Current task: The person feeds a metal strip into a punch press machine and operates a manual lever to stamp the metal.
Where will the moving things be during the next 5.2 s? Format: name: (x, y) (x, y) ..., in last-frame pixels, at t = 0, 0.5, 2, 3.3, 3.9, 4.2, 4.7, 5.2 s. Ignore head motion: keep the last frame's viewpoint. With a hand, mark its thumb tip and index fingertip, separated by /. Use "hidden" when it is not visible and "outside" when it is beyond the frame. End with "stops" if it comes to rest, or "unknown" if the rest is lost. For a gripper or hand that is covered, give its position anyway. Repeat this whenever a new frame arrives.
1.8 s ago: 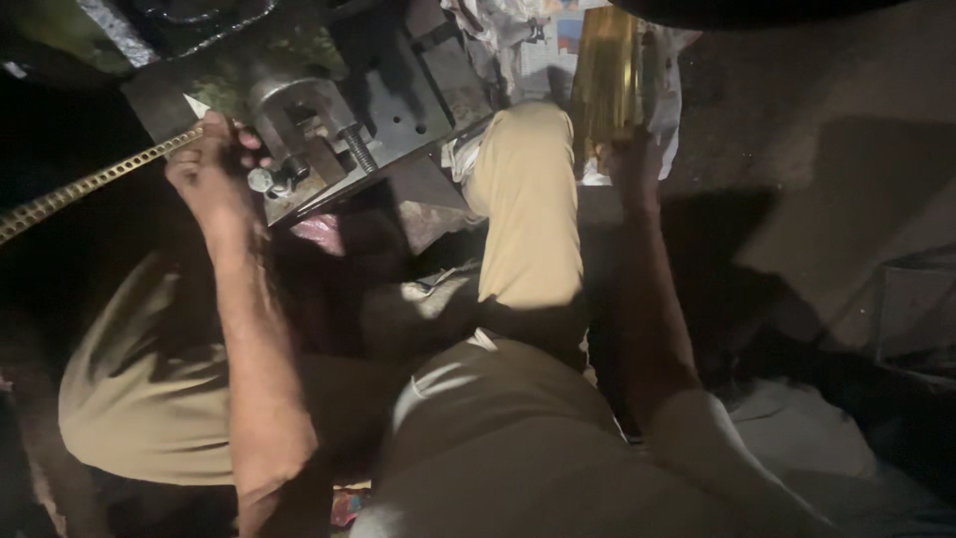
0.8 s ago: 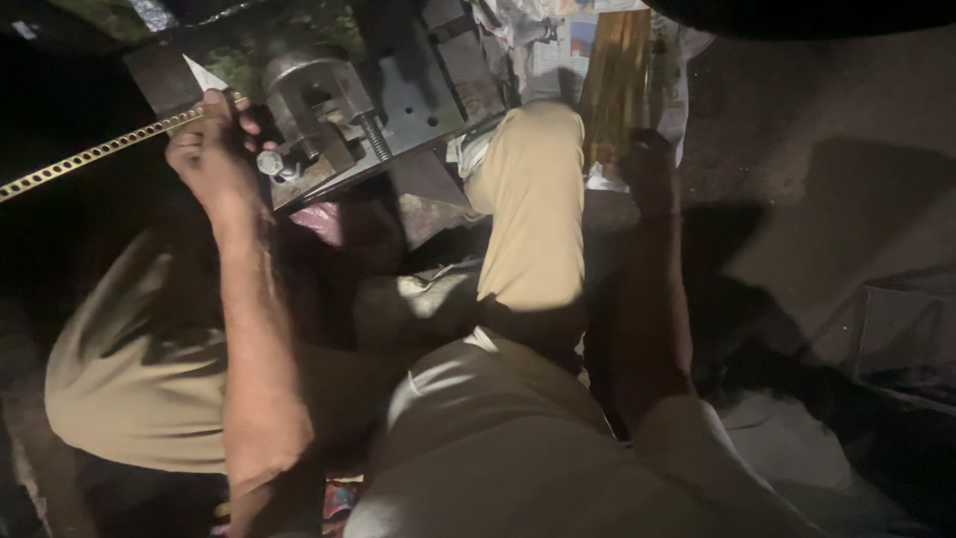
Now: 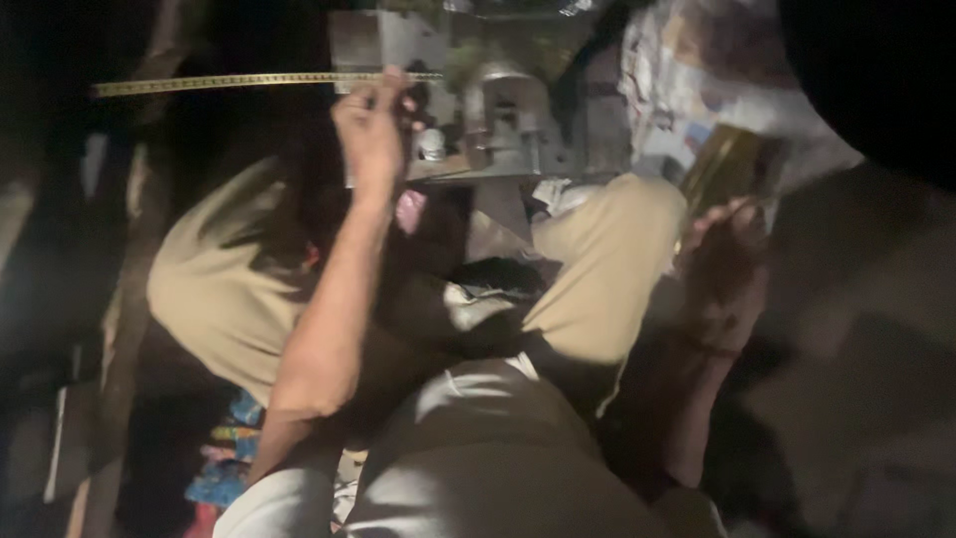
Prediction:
perforated brass strip: (269, 79) (257, 88) (286, 144) hidden hidden hidden hidden hidden
long flat brass strip: hidden hidden hidden (708, 206) (731, 121) (738, 118) (714, 30) outside
left hand: (393, 68)/(408, 89) (358, 74)/(377, 97) (375, 154)/(390, 151) (411, 254)/(419, 255) (408, 84)/(392, 72) (412, 73)/(396, 59) (399, 54)/(391, 44) outside/(435, 9)
right hand: (738, 224)/(734, 220) (668, 53)/(639, 26) (610, 110)/(591, 100) (677, 195)/(662, 190) (686, 90)/(663, 85) (699, 88)/(676, 80) (697, 13)/(665, 19) outside

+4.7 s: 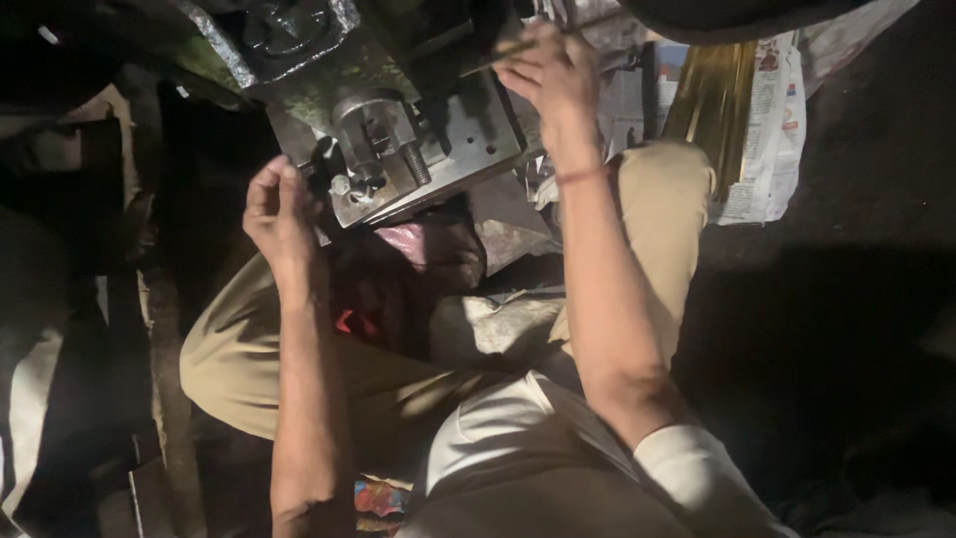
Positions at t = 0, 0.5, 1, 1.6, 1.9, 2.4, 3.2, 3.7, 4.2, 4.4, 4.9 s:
long flat brass strip: (575, 30) outside outside outside outside (551, 0) (544, 6) stops
left hand: (293, 168)/(288, 161) (299, 112)/(313, 119) (301, 109)/(308, 104) (300, 120)/(298, 95) (295, 117)/(294, 91) (290, 108)/(293, 91) (288, 112)/(291, 93) (291, 113)/(294, 96) (292, 115)/(294, 98) (293, 117)/(296, 101) (291, 129)/(295, 113)
right hand: (549, 23)/(527, 38) outside/(509, 6) outside/(522, 5) outside/(520, 18) outside/(519, 11) outside/(511, 14) (525, 1)/(510, 17) (517, 4)/(502, 22) (516, 6)/(505, 22) (511, 11)/(499, 26) (512, 14)/(497, 26)

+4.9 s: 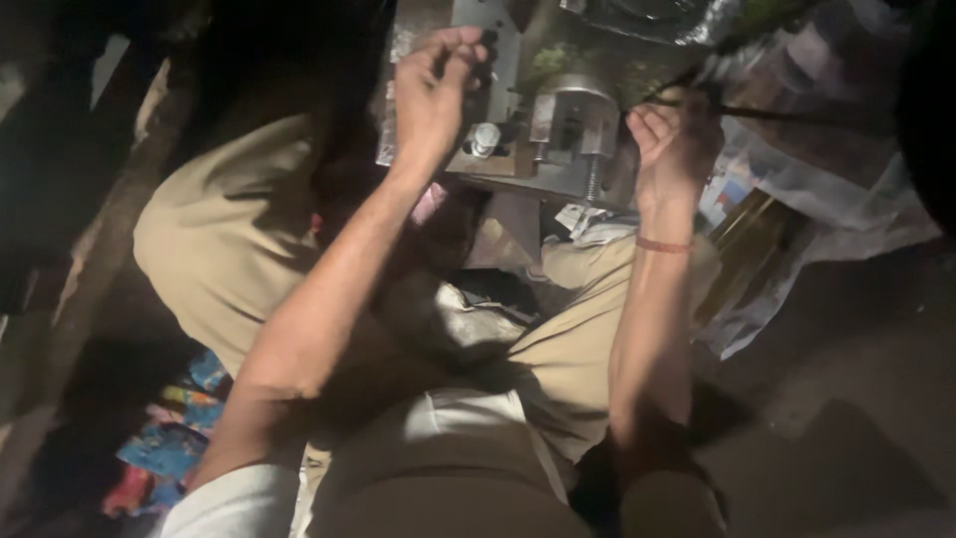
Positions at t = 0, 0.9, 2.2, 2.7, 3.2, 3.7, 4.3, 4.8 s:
long flat brass strip: (720, 109) (707, 89) (711, 77) (713, 82) (680, 76) (688, 76) (698, 85) (681, 85)
left hand: (465, 48)/(477, 35) (431, 72)/(444, 56) (443, 81)/(453, 64) (447, 85)/(457, 70) (474, 86)/(477, 98) (474, 82)/(475, 99) stops
right hand: (698, 97)/(676, 94) (680, 90)/(668, 74) (663, 90)/(652, 68) (665, 83)/(659, 58) (623, 82)/(633, 52) (647, 90)/(656, 85) (700, 62)/(670, 36) (700, 70)/(658, 32)

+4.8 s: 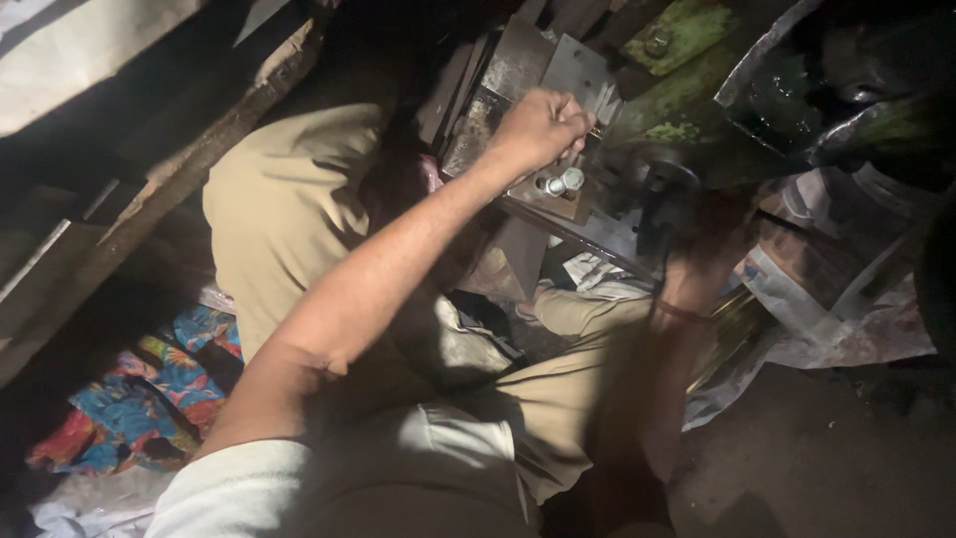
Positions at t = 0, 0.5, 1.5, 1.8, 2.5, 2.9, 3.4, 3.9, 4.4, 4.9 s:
long flat brass strip: (750, 211) (728, 219) (704, 219) (698, 218) (689, 213) (688, 212) (684, 212) (676, 212) (673, 209) (662, 205)
left hand: (589, 120)/(577, 137) (584, 123)/(570, 139) (570, 102)/(579, 140) (574, 122)/(581, 137) (584, 145)/(579, 147) (589, 139)/(586, 142) (587, 143)/(585, 147) (583, 140)/(581, 150) (584, 134)/(579, 148) (586, 133)/(581, 151)
right hand: (760, 204)/(739, 155) (725, 217)/(715, 197) (726, 231)/(718, 221) (727, 235)/(717, 221) (735, 233)/(721, 216) (726, 230)/(717, 217) (735, 222)/(723, 211) (727, 237)/(718, 224) (731, 244)/(718, 227) (726, 239)/(709, 225)

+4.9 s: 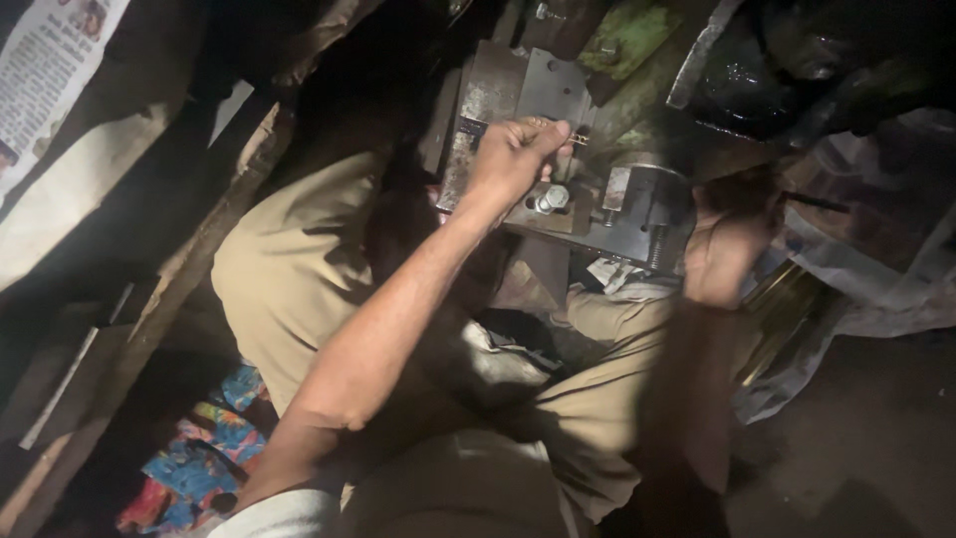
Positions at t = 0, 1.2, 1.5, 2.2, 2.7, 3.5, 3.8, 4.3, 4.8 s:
long flat brass strip: (684, 170) (697, 163) (705, 171) (704, 169) (713, 170) (706, 159) (695, 154) (685, 149) (685, 135)
left hand: (568, 127)/(572, 146) (585, 120)/(590, 141) (593, 128)/(593, 152) (589, 121)/(594, 141) (593, 119)/(596, 145) (598, 119)/(595, 150) (591, 108)/(595, 134) (585, 105)/(589, 131) (602, 106)/(604, 126)
right hand: (783, 182)/(756, 173) (801, 195)/(768, 175) (810, 201)/(776, 190) (804, 202)/(785, 186) (829, 197)/(788, 191) (825, 183)/(784, 178) (830, 185)/(789, 173) (814, 181)/(779, 171) (812, 171)/(782, 164)

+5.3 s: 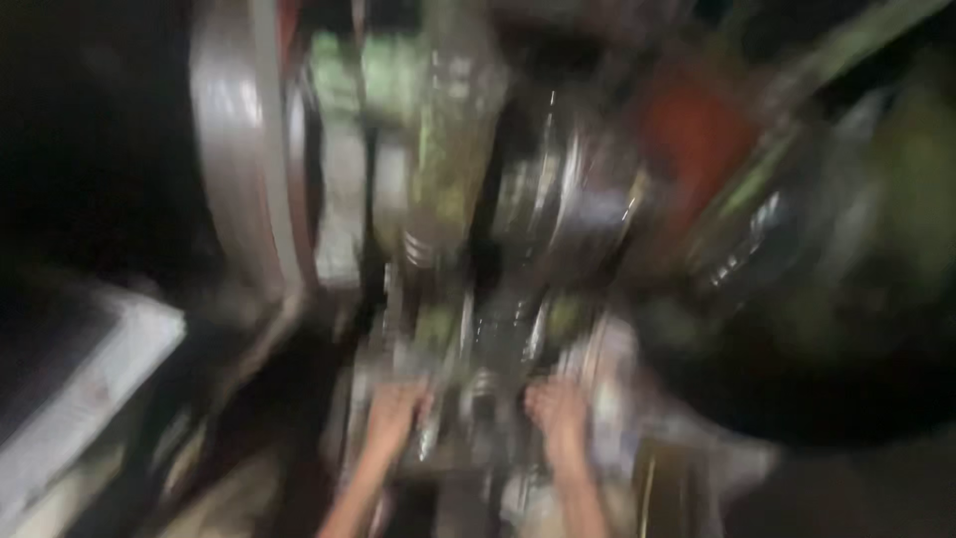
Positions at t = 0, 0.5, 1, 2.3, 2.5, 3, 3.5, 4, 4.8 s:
long flat brass strip: (494, 394) (469, 384) hidden (511, 405) (507, 404) (503, 409) (495, 411) (493, 410) (484, 416)
left hand: (423, 383)/(432, 401) (420, 380)/(430, 392) (421, 385)/(428, 403) (444, 390)/(453, 408) (449, 389)/(454, 413) (454, 398)/(460, 417) (447, 399)/(456, 413) (443, 395)/(454, 411) (442, 400)/(453, 420)
right hand: (574, 376)/(552, 379) (568, 328)/(550, 331) (550, 313)/(540, 312) (620, 412)/(601, 416) (619, 413)/(601, 416) (615, 418)/(598, 419) (616, 418)/(599, 419) (622, 423)/(603, 419) (617, 427)/(612, 416)

